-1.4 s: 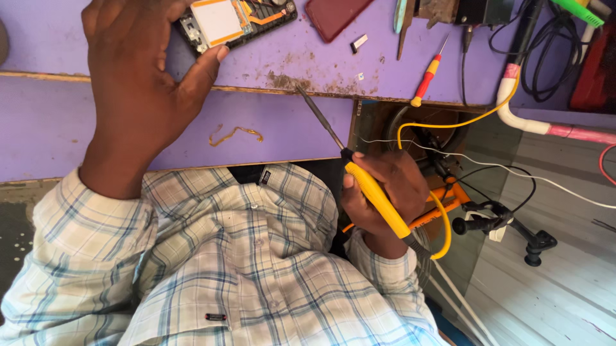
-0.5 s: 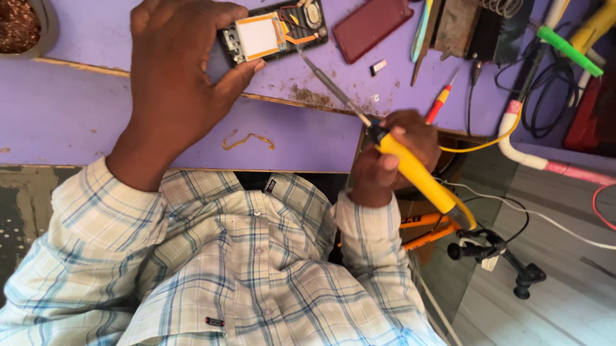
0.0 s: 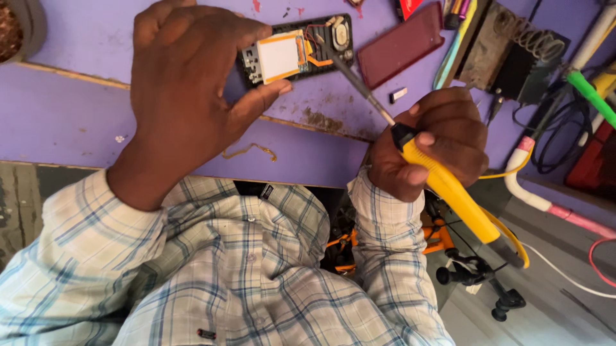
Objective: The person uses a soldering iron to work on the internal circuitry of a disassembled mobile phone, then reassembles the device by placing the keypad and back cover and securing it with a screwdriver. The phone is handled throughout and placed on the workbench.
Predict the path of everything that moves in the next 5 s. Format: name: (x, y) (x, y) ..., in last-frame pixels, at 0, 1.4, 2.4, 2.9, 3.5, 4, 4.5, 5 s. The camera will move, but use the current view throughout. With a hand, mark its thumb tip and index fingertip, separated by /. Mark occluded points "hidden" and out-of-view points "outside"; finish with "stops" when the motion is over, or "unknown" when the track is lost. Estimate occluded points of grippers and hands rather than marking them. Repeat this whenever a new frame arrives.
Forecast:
yellow soldering iron: (424, 163) (411, 150) (401, 170) (400, 169) (398, 170) stops
opened black phone body: (295, 51) (307, 45) (305, 57) stops
white display panel with orange edges: (279, 57) (287, 59) (281, 73) stops
left hand: (273, 95)/(254, 45) (285, 86)/(262, 47) (286, 95)/(262, 52) stops
right hand: (411, 182)/(422, 142) (407, 171)/(415, 143) (386, 179)/(389, 150) (385, 180)/(390, 152) (383, 182)/(387, 151) (380, 179)/(385, 149) (382, 178)/(385, 151) (376, 175)/(381, 148)

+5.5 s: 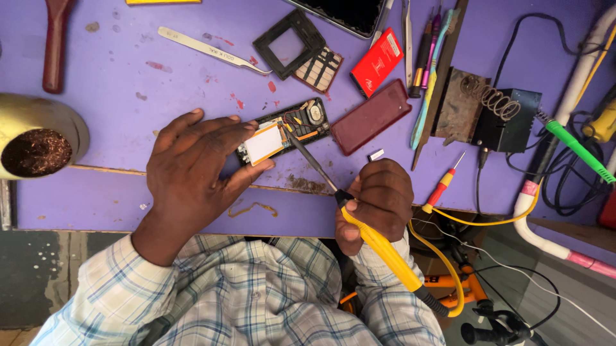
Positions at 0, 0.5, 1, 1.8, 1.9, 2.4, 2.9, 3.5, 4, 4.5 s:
yellow soldering iron: (366, 229) (361, 231) (361, 232) (360, 235) (361, 235) (360, 236) (358, 239) (358, 242) (357, 244) (356, 247)
right hand: (347, 233)/(354, 205) (343, 230)/(351, 206) (341, 230)/(349, 209) (342, 237)/(349, 212) (344, 242)/(351, 215) (341, 236)/(348, 212) (339, 238)/(349, 215) (340, 242)/(349, 218) (338, 240)/(347, 220) (340, 244)/(346, 223)

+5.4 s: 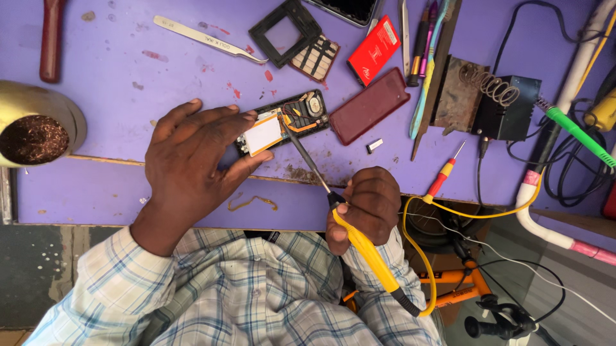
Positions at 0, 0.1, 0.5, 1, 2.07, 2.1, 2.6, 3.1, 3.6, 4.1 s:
yellow soldering iron: (353, 232) (354, 233) (354, 236) (354, 234) (353, 235) (353, 235) (352, 235) (352, 236) (350, 237) (355, 247)
right hand: (336, 230)/(343, 209) (339, 235)/(347, 212) (336, 228)/(344, 212) (338, 230)/(347, 211) (336, 230)/(345, 212) (335, 231)/(345, 213) (336, 231)/(346, 212) (334, 231)/(345, 213) (331, 229)/(342, 213) (340, 250)/(350, 226)

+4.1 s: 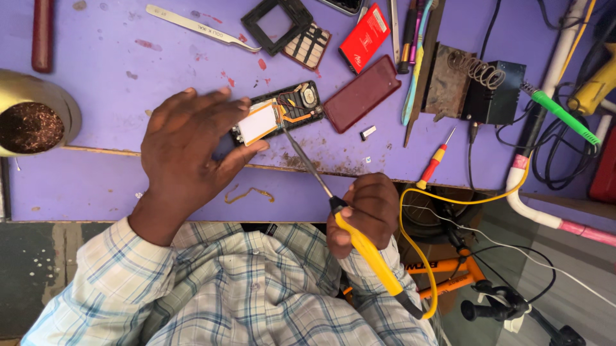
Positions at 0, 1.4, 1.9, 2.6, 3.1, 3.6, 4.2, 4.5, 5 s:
yellow soldering iron: (355, 235) (349, 238) (343, 250) (341, 247) stops
opened black phone body: (276, 114) (283, 121) (288, 130) stops
white display panel with orange edges: (258, 124) (212, 76) stops
left hand: (264, 142)/(243, 110) (258, 156)/(240, 117) (264, 167)/(245, 134) stops
right hand: (340, 238)/(349, 214) (341, 244)/(358, 219) (336, 253)/(350, 234) (333, 252)/(349, 234) (335, 249)/(350, 230) (333, 253)/(346, 235) (331, 249)/(346, 231) stops

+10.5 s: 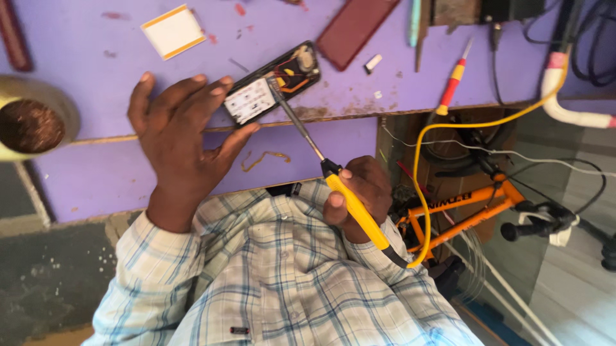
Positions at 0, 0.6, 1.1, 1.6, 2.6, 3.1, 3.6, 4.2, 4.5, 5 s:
left hand: (249, 128)/(219, 94) (248, 129)/(214, 94) (255, 124)/(222, 89) (255, 122)/(224, 87) stops

